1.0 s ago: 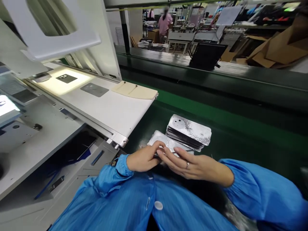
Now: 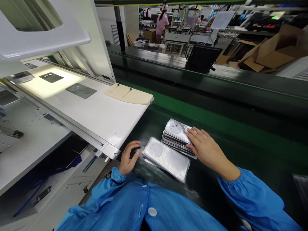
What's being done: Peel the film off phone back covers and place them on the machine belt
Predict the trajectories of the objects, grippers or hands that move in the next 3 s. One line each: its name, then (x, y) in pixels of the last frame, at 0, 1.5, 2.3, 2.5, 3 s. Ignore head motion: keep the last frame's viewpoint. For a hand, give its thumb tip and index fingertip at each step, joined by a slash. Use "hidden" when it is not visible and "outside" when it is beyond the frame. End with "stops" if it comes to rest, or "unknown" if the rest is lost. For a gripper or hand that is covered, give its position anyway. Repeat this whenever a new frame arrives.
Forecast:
grey phone back cover: (181, 132) (108, 108) (109, 103) (107, 103) (110, 104)
right hand: (188, 142)/(185, 133) (102, 129)/(109, 114) (104, 122)/(110, 108) (106, 124)/(112, 108) (179, 146)/(176, 141)

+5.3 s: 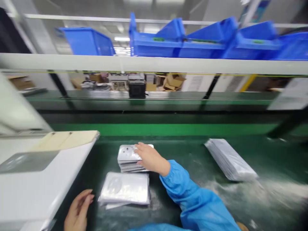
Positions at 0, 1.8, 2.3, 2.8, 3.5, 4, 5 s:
grey phone back cover: (135, 153) hidden hidden (90, 158) (21, 166) (31, 174) (25, 165)
left hand: (89, 197)/(89, 192) (84, 193)/(88, 190) unknown

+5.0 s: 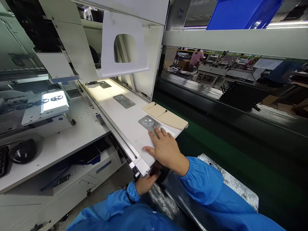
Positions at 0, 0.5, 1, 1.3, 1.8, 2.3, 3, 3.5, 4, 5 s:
grey phone back cover: (192, 200) (192, 200) (192, 200) (192, 200) (192, 198) (191, 195) (193, 195) (189, 221) (163, 181) (161, 178)
left hand: (161, 170)/(161, 167) (160, 170)/(161, 169) (160, 171)/(161, 169) (160, 171)/(161, 169) (162, 172)/(163, 170) (168, 188)/(169, 179) (169, 190)/(170, 181) (165, 218)/(174, 185) (167, 197)/(173, 176) (159, 184)/(163, 171)
right hand: (143, 147)/(150, 131) (143, 145)/(151, 130) (159, 170)/(164, 146) (206, 185)/(200, 175) (192, 214)/(195, 195) (191, 222)/(199, 197) (192, 223)/(199, 189) (206, 225)/(192, 215) (196, 200)/(196, 191) (166, 172)/(165, 176)

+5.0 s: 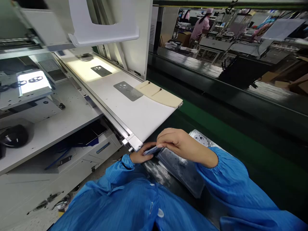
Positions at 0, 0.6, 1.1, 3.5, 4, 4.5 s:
grey phone back cover: (154, 150) (155, 144) (158, 143) (148, 140) (150, 142) (152, 143)
clear plastic film: (156, 149) (157, 142) (161, 140) outside outside outside
left hand: (154, 156)/(157, 146) (156, 154)/(157, 142) (158, 153)/(159, 140) (155, 152)/(156, 145) (157, 151)/(158, 147) (158, 153)/(161, 148)
right hand: (157, 144)/(157, 148) (164, 135)/(159, 137) (167, 132)/(164, 134) outside unknown

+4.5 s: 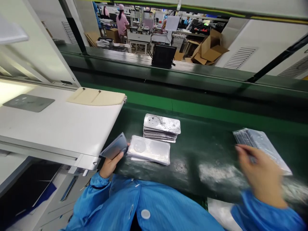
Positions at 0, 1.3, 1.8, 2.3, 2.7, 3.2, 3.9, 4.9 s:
grey phone back cover: (162, 124) (149, 113) (70, 115) (66, 112) (62, 109) (57, 109) stops
grey phone back cover: (114, 146) (122, 147) (124, 153) (123, 152) (124, 152) (115, 153) (120, 140) (111, 150)
clear plastic film: hidden hidden hidden hidden hidden (118, 150) (108, 138) hidden
right hand: (218, 146)/(210, 141) (159, 117)/(155, 114) (76, 131)/(72, 123) unknown

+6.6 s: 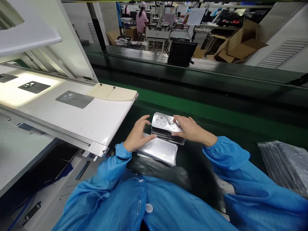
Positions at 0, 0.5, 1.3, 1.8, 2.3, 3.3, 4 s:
grey phone back cover: (168, 123) (172, 124) (169, 123) (101, 106) (92, 106) (93, 105) (90, 103)
left hand: (156, 136)/(151, 126) (162, 133)/(162, 120) (129, 146)/(131, 145) (128, 145)/(131, 145) (127, 146)/(130, 144) (127, 146)/(130, 144) (128, 146)/(131, 142)
right hand: (174, 134)/(174, 124) (180, 135)/(177, 124) (178, 132)/(173, 126) (123, 111)/(110, 105) (93, 128)/(98, 115) (98, 128)/(102, 113) (101, 135)/(102, 119)

